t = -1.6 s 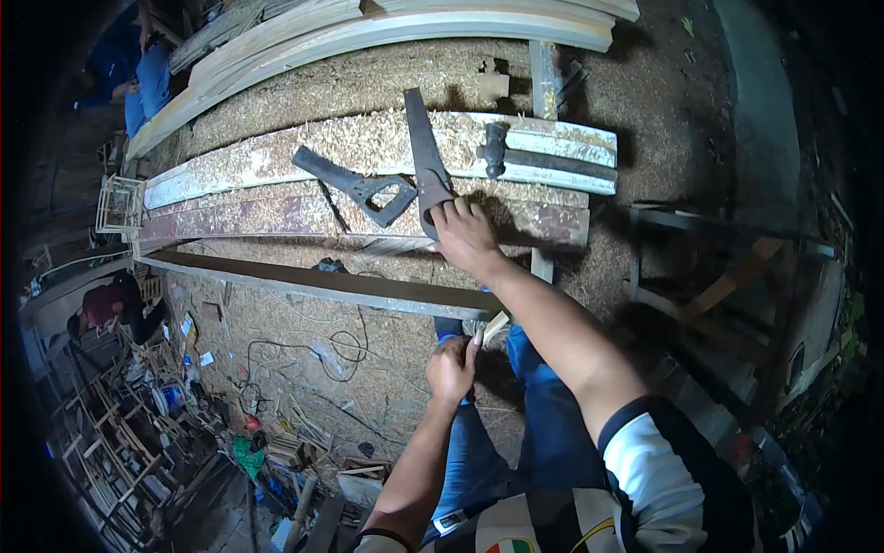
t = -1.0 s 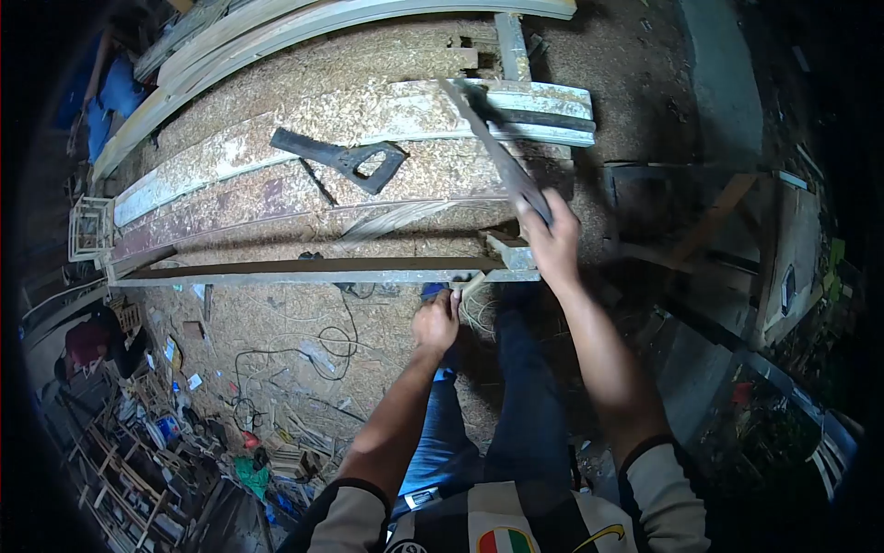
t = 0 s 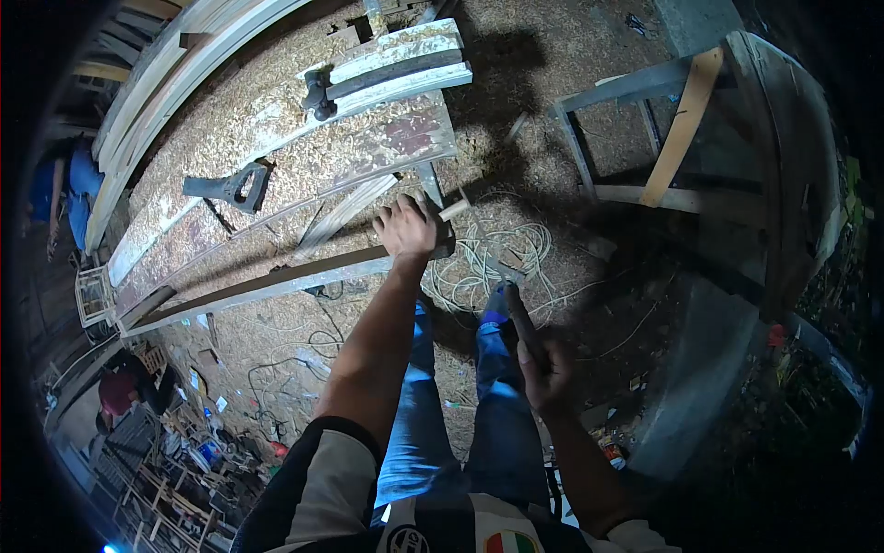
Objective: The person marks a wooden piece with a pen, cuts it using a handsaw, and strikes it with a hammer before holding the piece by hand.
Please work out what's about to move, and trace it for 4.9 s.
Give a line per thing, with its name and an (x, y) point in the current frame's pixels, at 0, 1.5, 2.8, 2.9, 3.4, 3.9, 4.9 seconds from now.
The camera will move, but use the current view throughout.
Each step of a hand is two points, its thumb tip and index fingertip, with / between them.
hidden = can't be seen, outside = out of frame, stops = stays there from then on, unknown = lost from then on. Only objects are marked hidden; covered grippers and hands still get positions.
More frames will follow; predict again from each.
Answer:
handsaw with brown handle: (508, 286) (491, 281) (470, 274) (470, 276) (485, 295) (491, 299) (486, 295)
short wooden stick: (443, 214) (453, 226) stops
left hand: (420, 196)/(407, 205) (428, 197)/(414, 200) (431, 194)/(423, 212) (431, 196)/(424, 214) (432, 198)/(424, 218) stops
right hand: (523, 351)/(529, 343) (510, 356)/(518, 368) (485, 343)/(494, 346) (485, 349)/(494, 350) (497, 346)/(494, 356) stops

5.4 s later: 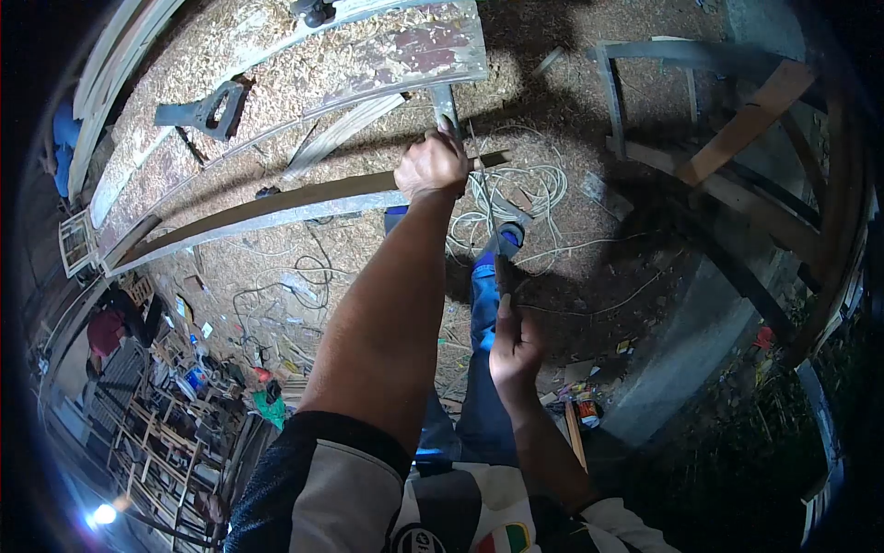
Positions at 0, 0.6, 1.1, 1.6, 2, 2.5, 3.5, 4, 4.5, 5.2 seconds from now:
handsaw with brown handle: (496, 238) (502, 232) (501, 212) (510, 239) (499, 202) (504, 225) (496, 195) (500, 203) (497, 202) (502, 226)
left hand: (450, 130)/(436, 149) (452, 136)/(438, 147) (450, 115)/(439, 146) (447, 122)/(438, 145) (449, 117)/(438, 145) stops
right hand: (503, 311)/(503, 309) (513, 294)/(512, 314) (519, 279)/(515, 290) (518, 288)/(516, 304) (513, 263)/(513, 250) (517, 266)/(514, 271) (508, 250)/(508, 244) (517, 264)/(514, 250) (508, 270)/(513, 233) (515, 282)/(514, 275)

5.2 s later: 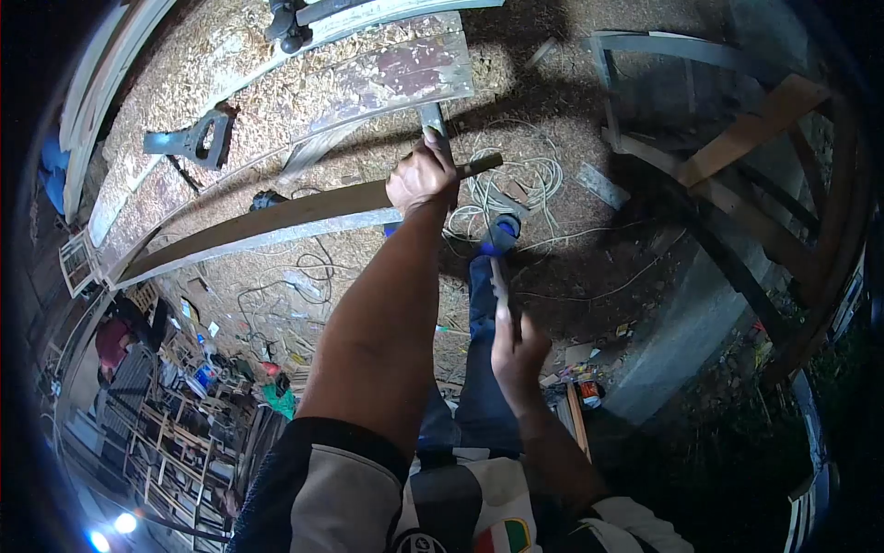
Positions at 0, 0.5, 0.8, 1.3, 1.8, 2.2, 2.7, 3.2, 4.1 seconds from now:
handsaw with brown handle: (492, 252) (490, 250) (492, 252) (484, 230) (485, 239) (467, 270) (464, 275) (459, 272) (553, 121)
short wooden stick: (464, 170) (465, 173) (465, 173) (465, 176) (465, 176) (448, 200) (444, 201) (436, 199) (444, 204)
left hand: (434, 131)/(431, 154) (434, 134)/(430, 155) (436, 134)/(427, 155) (434, 138)/(427, 155) (439, 137)/(426, 157) (419, 171)/(395, 172) (417, 179)/(396, 186) (402, 176)/(386, 181) (395, 150)/(381, 163)
right hand: (504, 306)/(503, 297) (503, 314)/(504, 301) (505, 306)/(507, 282) (489, 292)/(491, 282) (494, 300)/(494, 304) (471, 324)/(470, 329) (464, 329)/(466, 342) (447, 328)/(450, 323) (498, 214)/(519, 212)

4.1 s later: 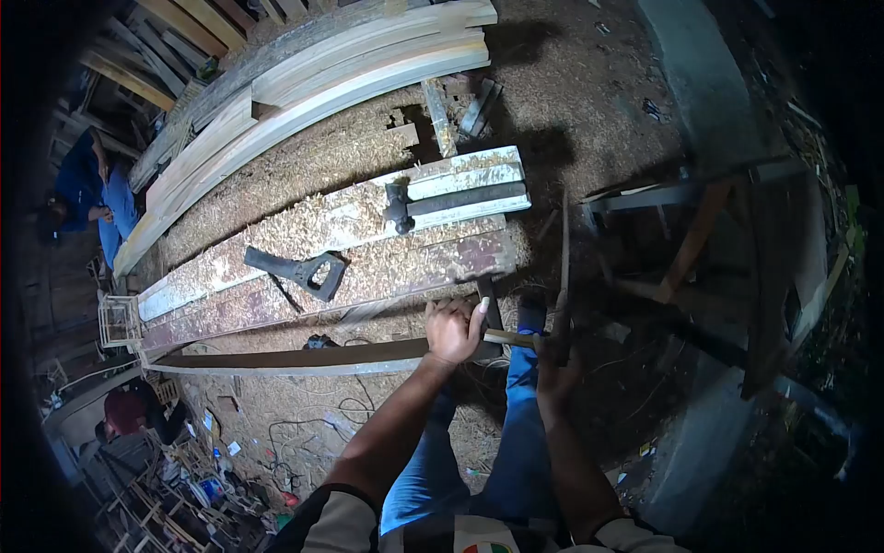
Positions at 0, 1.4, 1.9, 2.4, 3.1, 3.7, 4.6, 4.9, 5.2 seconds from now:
handsaw with brown handle: (564, 283) (602, 221) (562, 140) (520, 127) (519, 120) (529, 123) (534, 122) (538, 116) (554, 121)
short wooden stick: (508, 337) (548, 272) (518, 176) (506, 152) (511, 152) (518, 160) (523, 155) stops
hammer with long dark handle: (442, 202) (396, 232) (376, 229) (371, 218) stops
left hand: (483, 306)/(471, 314) (395, 236)/(405, 224) (421, 204)/(405, 195) (486, 143)/(478, 133) (497, 135)/(479, 160) (504, 149)/(492, 157) (509, 142)/(500, 144) (514, 130)/(497, 155) (511, 139)/(499, 151)
right hand: (539, 339)/(550, 338) (597, 276)/(600, 280) (563, 172)/(562, 182) (525, 149)/(532, 158) (523, 140)/(531, 151) (534, 146)/(542, 160) (539, 149)/(542, 153) (545, 144)/(549, 150) (576, 163)/(568, 178)

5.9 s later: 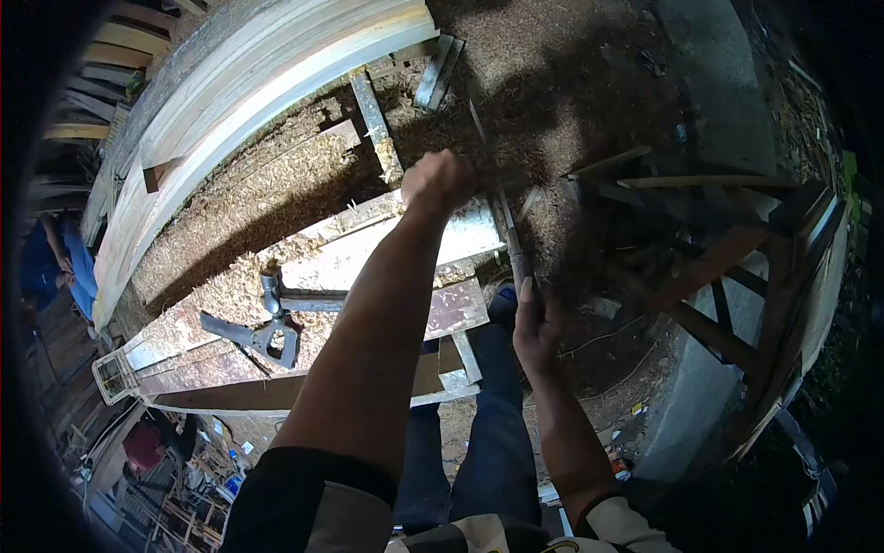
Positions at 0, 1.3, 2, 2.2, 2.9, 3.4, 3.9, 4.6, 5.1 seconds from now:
handsaw with brown handle: (506, 214) (515, 238) (506, 246) (514, 248) (514, 250) (505, 223) (515, 257) (518, 242) (516, 244)
right hand: (525, 287)/(521, 301) (531, 296)/(531, 279) (518, 312)/(515, 305) (528, 314)/(526, 299) (533, 321)/(530, 312) (521, 282)/(517, 281) (528, 324)/(525, 312) (535, 296)/(528, 294) (529, 299)/(523, 300)

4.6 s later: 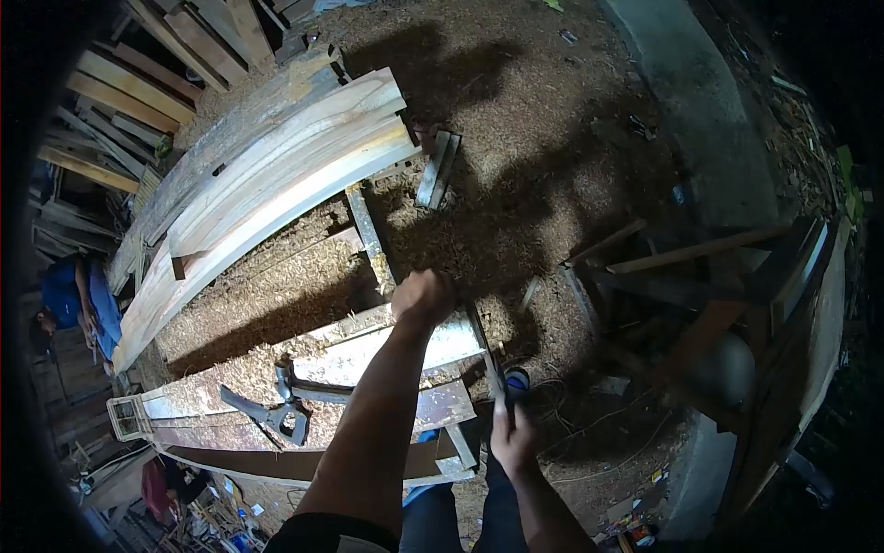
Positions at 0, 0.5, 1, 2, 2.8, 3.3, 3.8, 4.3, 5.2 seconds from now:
left hand: (460, 286)/(445, 291) (455, 278)/(442, 287) (454, 283)/(443, 290) (447, 279)/(437, 290) (452, 280)/(433, 291) (463, 284)/(441, 290) (452, 267)/(430, 290) (452, 268)/(434, 289) (444, 269)/(432, 290)
right hand: (500, 400)/(497, 397) (496, 402)/(494, 402) (491, 389)/(489, 379) (491, 392)/(491, 386) (507, 426)/(503, 424) (504, 421)/(501, 415) (507, 416)/(508, 412) (506, 420)/(506, 410) (507, 409)/(512, 418)

